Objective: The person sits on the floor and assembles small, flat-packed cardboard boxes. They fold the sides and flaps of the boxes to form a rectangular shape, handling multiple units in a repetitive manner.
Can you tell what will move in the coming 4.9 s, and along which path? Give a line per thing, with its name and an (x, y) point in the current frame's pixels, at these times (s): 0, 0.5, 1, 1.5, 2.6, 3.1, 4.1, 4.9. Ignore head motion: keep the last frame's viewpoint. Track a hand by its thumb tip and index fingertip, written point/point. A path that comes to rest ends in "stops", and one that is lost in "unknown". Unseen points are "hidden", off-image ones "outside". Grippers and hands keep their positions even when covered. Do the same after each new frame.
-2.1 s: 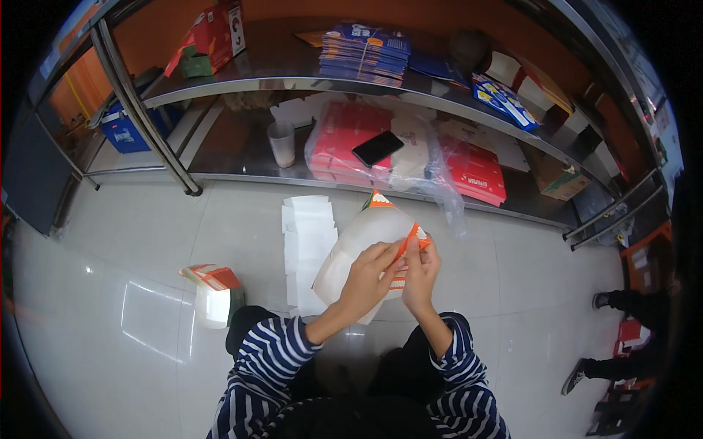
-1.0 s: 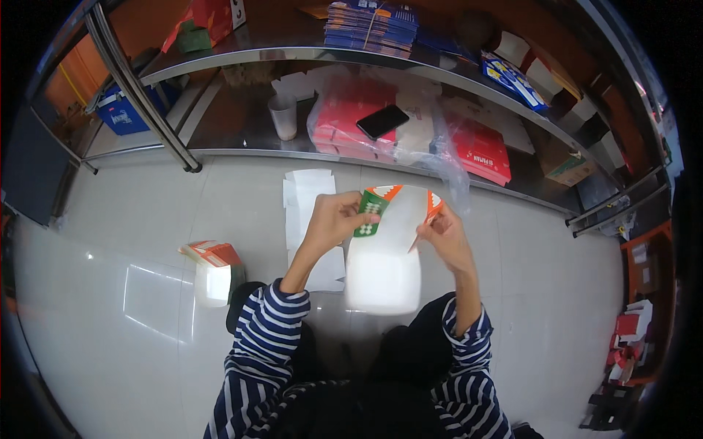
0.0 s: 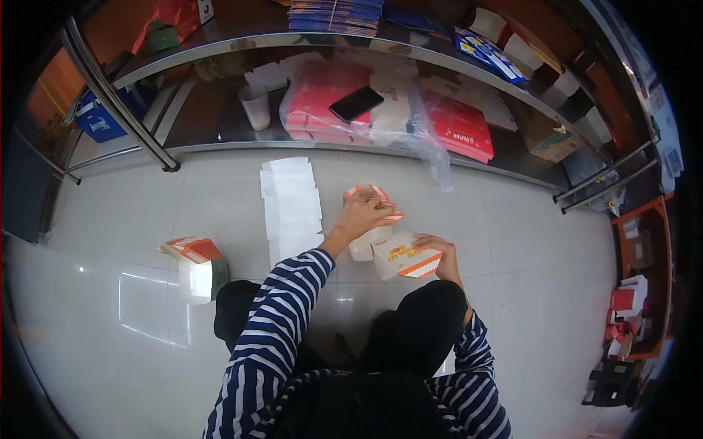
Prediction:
orange, green and white folded cardboard box: (404, 257) (387, 236) (370, 233) (370, 229) (370, 246) stops
white cardboard box blank with green and orange print: (294, 226) (294, 226) (294, 226) (296, 228) (275, 187) (242, 171) (267, 169) (323, 146)
left hand: (389, 224)/(394, 210) (382, 210)/(382, 204) (383, 214)/(381, 205) (318, 278)/(314, 243) (253, 191)/(251, 189) (222, 157)/(221, 149) (265, 170)/(264, 155) (286, 156)/(285, 135)
right hand: (422, 251)/(416, 247) (397, 233)/(397, 227) (356, 246)/(362, 229) (358, 245)/(358, 232) (406, 239)/(397, 222) (275, 159)/(274, 155) (302, 160)/(299, 154) (333, 178)/(334, 169)

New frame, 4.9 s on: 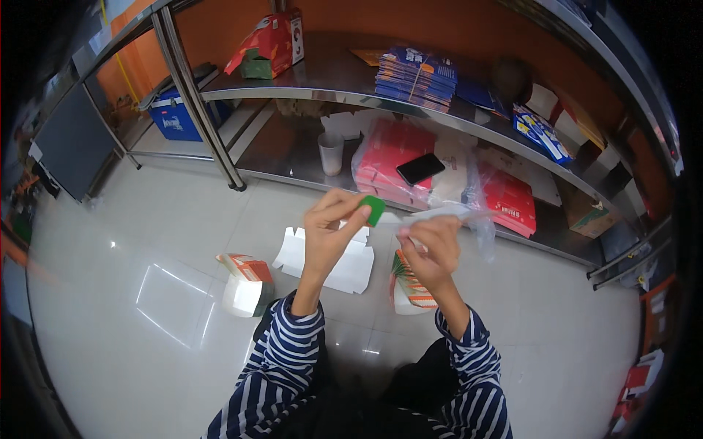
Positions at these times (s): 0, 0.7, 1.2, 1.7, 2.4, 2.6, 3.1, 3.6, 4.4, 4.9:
white cardboard box blank with green and orange print: (412, 216) (444, 233) (424, 234) (404, 232) (407, 227) (394, 233) (402, 253) (393, 242) (390, 246) (370, 227)
left hand: (370, 212)/(372, 195) (410, 272)/(426, 259) (406, 281)/(417, 267) (396, 266)/(401, 244) (374, 248)/(374, 231) (361, 238)/(356, 220) (404, 257)/(402, 256) (385, 251)/(390, 250) (389, 267)/(393, 263) (372, 250)/(370, 247)
right hand: (402, 237)/(406, 231) (431, 274)/(429, 271) (414, 275)/(417, 268) (416, 267)/(416, 263) (422, 257)/(433, 237) (432, 255)/(436, 250) (425, 266)/(429, 256) (425, 267)/(422, 260) (400, 275)/(401, 268) (384, 263)/(389, 260)

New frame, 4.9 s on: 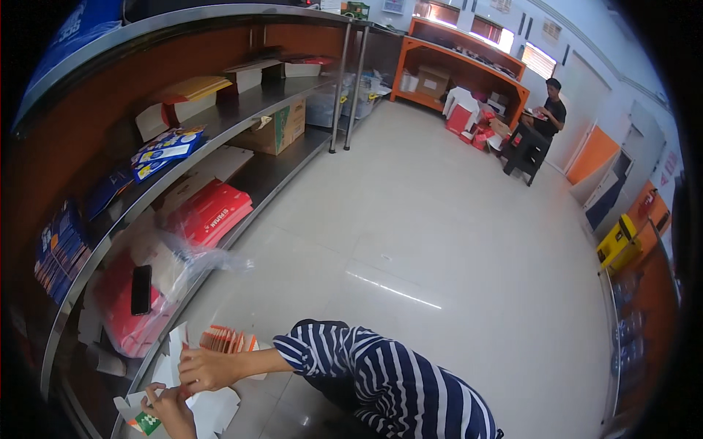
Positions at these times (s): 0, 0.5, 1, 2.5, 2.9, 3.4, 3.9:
white cardboard box blank with green and orange print: (165, 384) (161, 380) (165, 382) (159, 366) (160, 374) (166, 369) (157, 369)
left hand: (185, 394)/(183, 393) (179, 396)/(177, 393) (182, 399)/(176, 393) (169, 386)/(162, 387) (173, 388)/(171, 389) (161, 387)/(159, 385) (157, 384)/(153, 378)
right hand: (196, 393)/(194, 388) (192, 396)/(190, 390) (192, 399)/(189, 393) (186, 384)/(188, 379) (185, 382)/(185, 377) (181, 375)/(179, 371) (181, 379)/(178, 374)

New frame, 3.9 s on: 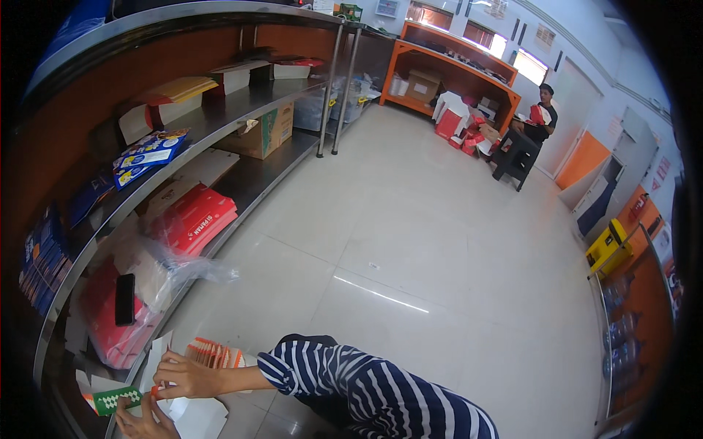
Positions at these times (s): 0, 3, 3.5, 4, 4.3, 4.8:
white cardboard box blank with green and orange print: (143, 387) (166, 369) (165, 374) (155, 374) (150, 370) (150, 377)
right hand: (167, 397)/(164, 393) (166, 400)/(167, 393) (166, 409)/(166, 402) (164, 412)/(164, 406) (161, 415)/(162, 409) (160, 420)/(163, 415)

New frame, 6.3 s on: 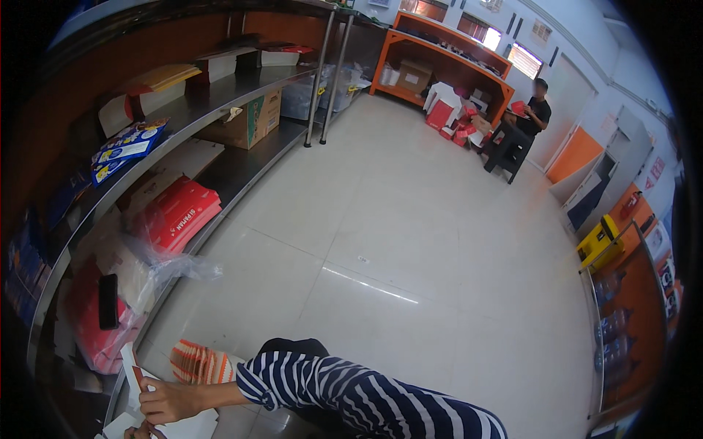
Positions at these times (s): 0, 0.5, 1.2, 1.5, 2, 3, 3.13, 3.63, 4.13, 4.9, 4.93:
white cardboard box blank with green and orange print: (133, 401) (134, 401) (134, 402) (135, 408) (142, 402) (141, 409) (145, 404) (148, 417) (144, 421) (133, 406) (134, 403)
left hand: (148, 425)/(146, 422) (147, 423)/(145, 422) (148, 424)/(147, 424) (146, 422)/(143, 422) (149, 427)/(147, 423) (141, 428)/(138, 430) (154, 426)/(150, 423) (163, 426)/(156, 421) (166, 422)/(158, 419) (158, 427)/(148, 427) (156, 426)/(145, 424)
right hand: (157, 422)/(160, 416) (157, 423)/(160, 417) (157, 422)/(161, 416) (156, 421)/(158, 416) (169, 428)/(165, 424) (155, 419)/(153, 415) (162, 424)/(161, 419) (169, 420)/(164, 419) (172, 415)/(161, 416) (168, 429)/(164, 424) (167, 429)/(164, 424)

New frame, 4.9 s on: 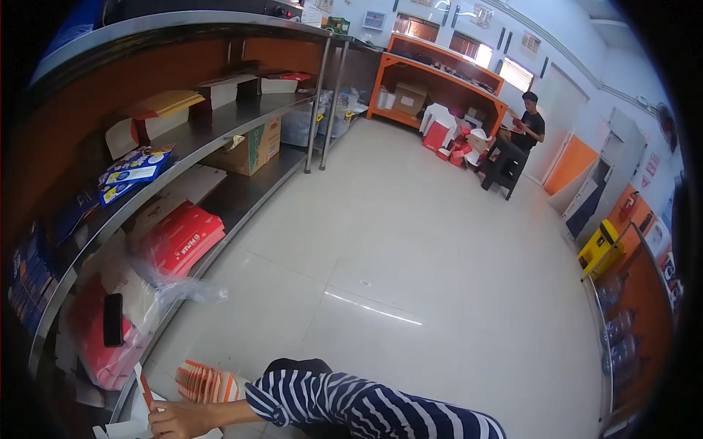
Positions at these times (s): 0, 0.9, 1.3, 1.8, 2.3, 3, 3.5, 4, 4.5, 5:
white cardboard box blank with green and orange print: (139, 413) (149, 420) (153, 419) (161, 419) (158, 410) (157, 421) (181, 435) (181, 438) (181, 436) (177, 434)
left hand: (161, 437)/(149, 434) outside outside outside outside outside (183, 437)/(179, 433) (191, 435)/(190, 430) (195, 429)/(193, 430) (200, 429)/(195, 431)
right hand: outside/(170, 435) (177, 438)/(176, 434) (164, 427)/(162, 423) (165, 428)/(160, 422) (171, 436)/(170, 431) outside/(183, 437) (198, 428)/(189, 428) (202, 427)/(194, 429) stops

